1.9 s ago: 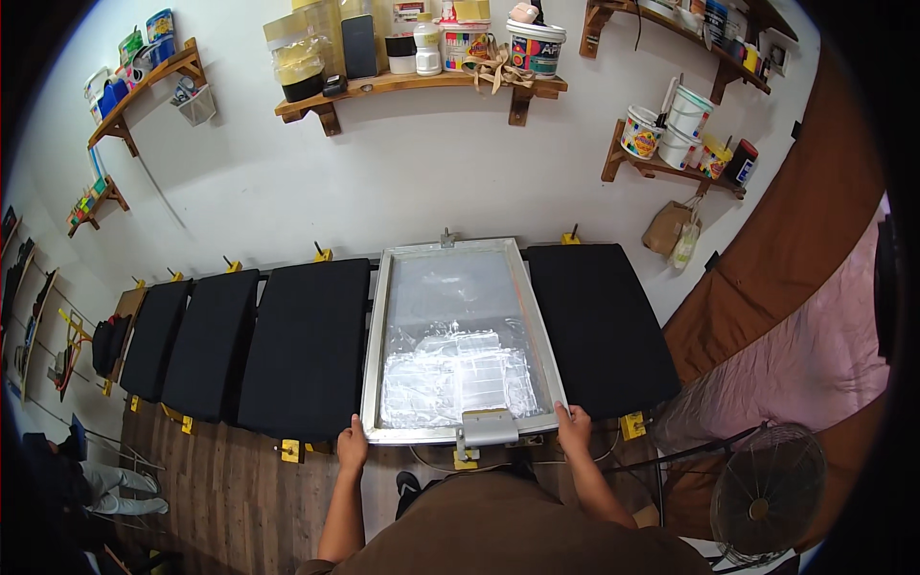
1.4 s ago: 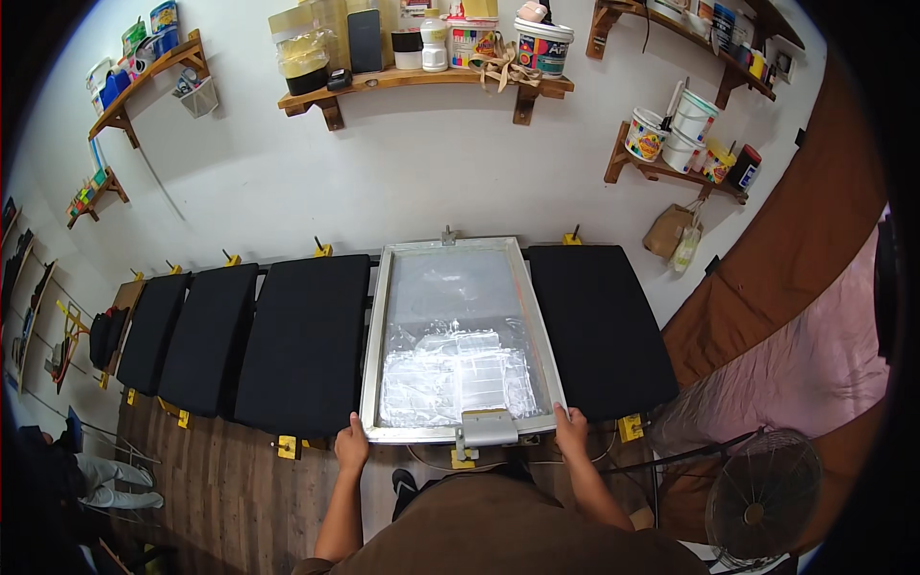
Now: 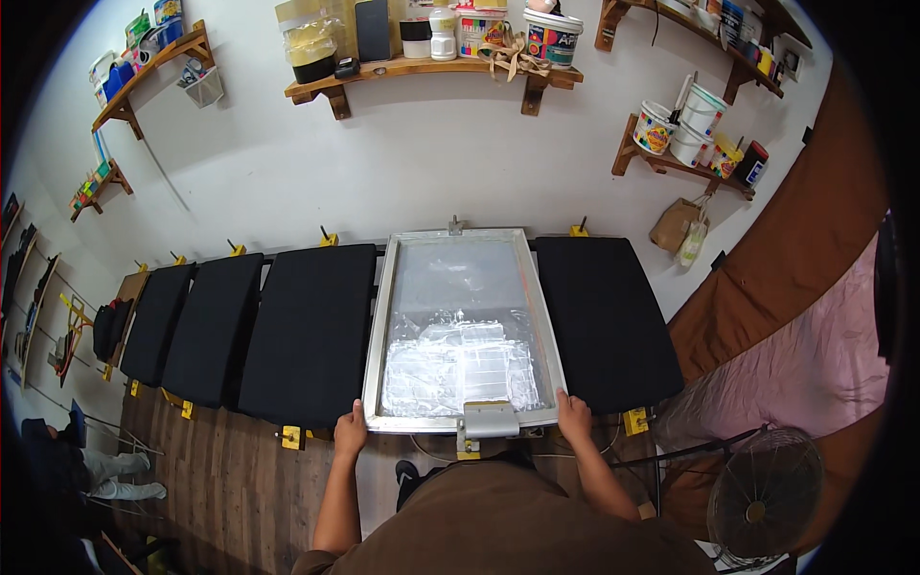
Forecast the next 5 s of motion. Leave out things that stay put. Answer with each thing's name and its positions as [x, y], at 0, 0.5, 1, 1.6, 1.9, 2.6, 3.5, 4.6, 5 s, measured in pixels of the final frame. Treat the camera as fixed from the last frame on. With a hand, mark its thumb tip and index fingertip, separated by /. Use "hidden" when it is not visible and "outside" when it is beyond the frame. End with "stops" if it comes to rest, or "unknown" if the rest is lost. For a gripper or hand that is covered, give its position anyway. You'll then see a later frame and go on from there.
left hand: [357, 400]/[361, 421] [361, 402]/[365, 425] [360, 402]/[369, 431] [360, 404]/[366, 425] [360, 404]/[366, 425] [360, 406]/[366, 426] [364, 408]/[371, 428] [434, 430]/[413, 422] [481, 410]/[477, 399]
right hand: [561, 391]/[565, 407] [562, 388]/[565, 407] [562, 389]/[565, 409] [561, 390]/[565, 409] [561, 390]/[564, 410] [559, 393]/[561, 412] [558, 395]/[562, 416] [497, 443]/[499, 418] [495, 412]/[495, 403]

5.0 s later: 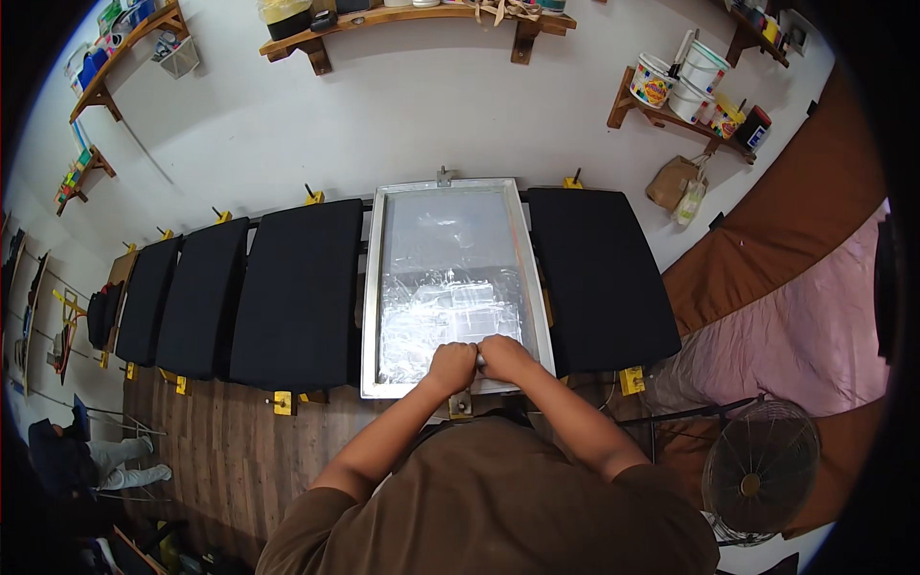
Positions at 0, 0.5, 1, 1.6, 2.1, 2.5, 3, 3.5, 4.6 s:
metal-handled squeegee: [479, 362] [481, 347] [479, 368] [476, 367] [475, 315] [475, 359] [476, 326] [476, 343] [476, 337]
left hand: [472, 367]/[469, 356] [468, 354]/[468, 347] [468, 370]/[467, 362] [466, 370]/[465, 363] [464, 320]/[464, 315] [464, 364]/[462, 360] [464, 332]/[465, 327] [465, 351]/[462, 343] [465, 341]/[467, 334]
right hand: [487, 369]/[487, 360] [488, 354]/[486, 344] [489, 369]/[485, 359] [488, 370]/[488, 362] [485, 321]/[483, 314] [488, 362]/[488, 356] [484, 330]/[482, 323] [488, 349]/[485, 342] [486, 339]/[481, 331]

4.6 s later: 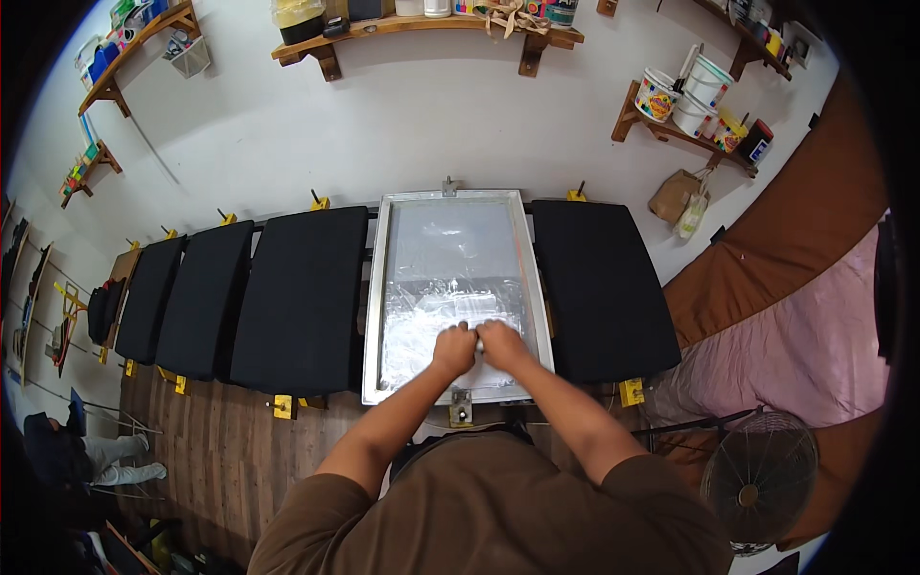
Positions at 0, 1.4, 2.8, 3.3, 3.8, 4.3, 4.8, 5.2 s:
metal-handled squeegee: [479, 346] [480, 348] [480, 368] [479, 358] [479, 337] [480, 346] [480, 360] [481, 347]
left hand: [467, 350]/[469, 343] [467, 356]/[467, 349] [472, 377]/[469, 369] [468, 361]/[472, 354] [466, 341]/[470, 335] [467, 351]/[468, 346] [467, 368]/[466, 363] [469, 355]/[467, 349]
right hand: [488, 349]/[484, 341] [494, 355]/[488, 346] [490, 376]/[488, 364] [491, 358]/[485, 350] [488, 338]/[484, 330] [491, 350]/[486, 341] [491, 365]/[486, 356] [491, 355]/[487, 345]

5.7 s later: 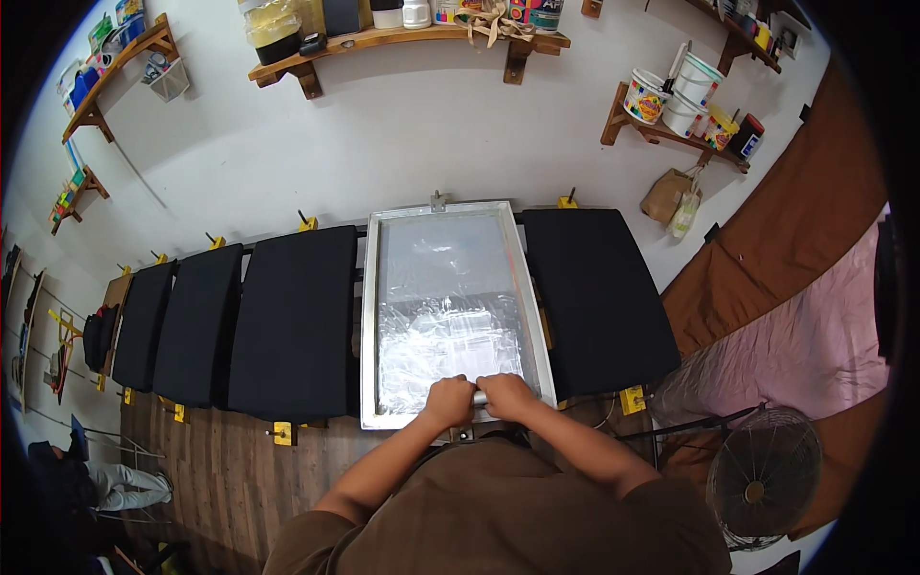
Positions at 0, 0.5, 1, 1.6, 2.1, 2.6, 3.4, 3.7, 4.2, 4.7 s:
metal-handled squeegee: [479, 398] [476, 361] [475, 355] [477, 386] [479, 379] [476, 350] [476, 366] [476, 391] [473, 366] [474, 354]
left hand: [466, 402]/[466, 397] [464, 367]/[465, 363] [463, 362]/[462, 356] [465, 392]/[466, 386] [468, 380]/[472, 370] [464, 355]/[468, 349] [465, 369]/[468, 363] [464, 397]/[465, 390] [462, 373]/[463, 367] [461, 362]/[464, 356]
right hand: [491, 398]/[485, 389] [487, 364]/[483, 355] [486, 361]/[480, 352] [489, 389]/[484, 379] [490, 377]/[482, 366] [486, 353]/[480, 343] [485, 367]/[479, 358] [488, 393]/[482, 383] [485, 368]/[479, 359] [485, 360]/[478, 350]

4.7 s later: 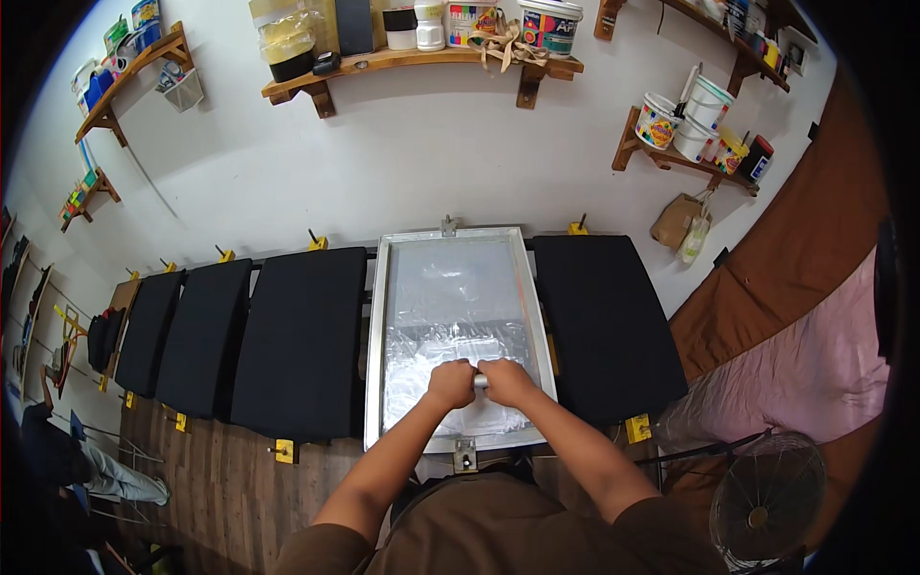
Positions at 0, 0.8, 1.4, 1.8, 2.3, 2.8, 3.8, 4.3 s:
metal-handled squeegee: [480, 382] [480, 380] [481, 392] [482, 421] [477, 394] [480, 402] [486, 413] [482, 400]
left hand: [467, 389]/[470, 384] [467, 384]/[472, 378] [468, 399]/[471, 393] [470, 421]/[473, 413] [464, 396]/[470, 390] [466, 405]/[468, 399] [470, 412]/[473, 406] [467, 398]/[472, 391]
right hand: [491, 389]/[484, 378] [490, 381]/[486, 371] [492, 394]/[486, 387] [493, 415]/[488, 405] [489, 394]/[483, 383] [491, 402]/[486, 392] [493, 410]/[489, 400] [493, 395]/[485, 386]

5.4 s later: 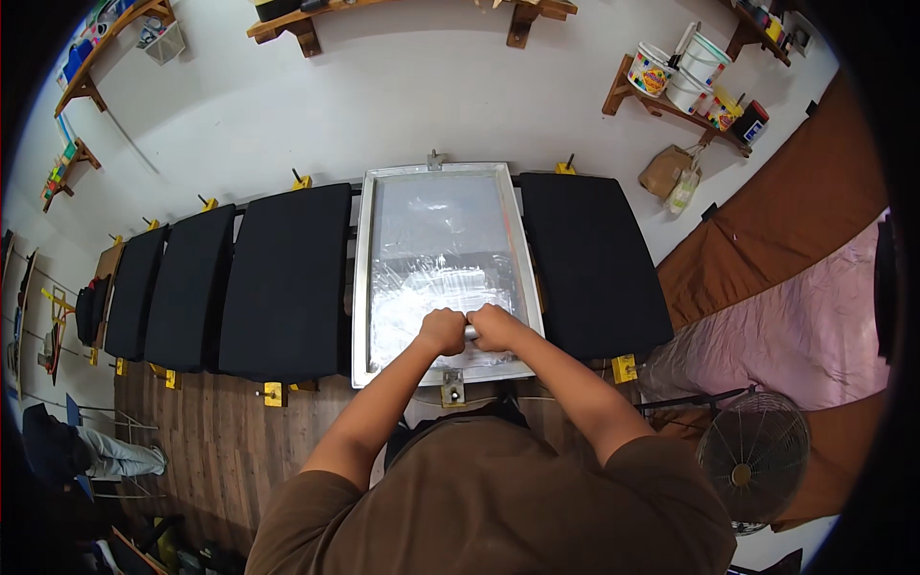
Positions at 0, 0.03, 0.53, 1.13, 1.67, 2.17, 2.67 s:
metal-handled squeegee: [470, 332] [470, 334] [475, 376] [481, 371] stops
left hand: [456, 339]/[460, 332] [456, 341]/[460, 334] [469, 386]/[464, 363] [338, 347]/[335, 350] [351, 360]/[352, 375] [346, 355]/[368, 362] [396, 366]/[456, 370]
right hand: [482, 339]/[477, 328] [482, 341]/[477, 330] [485, 380]/[478, 365] [523, 372]/[534, 352] [549, 349]/[547, 354] stops

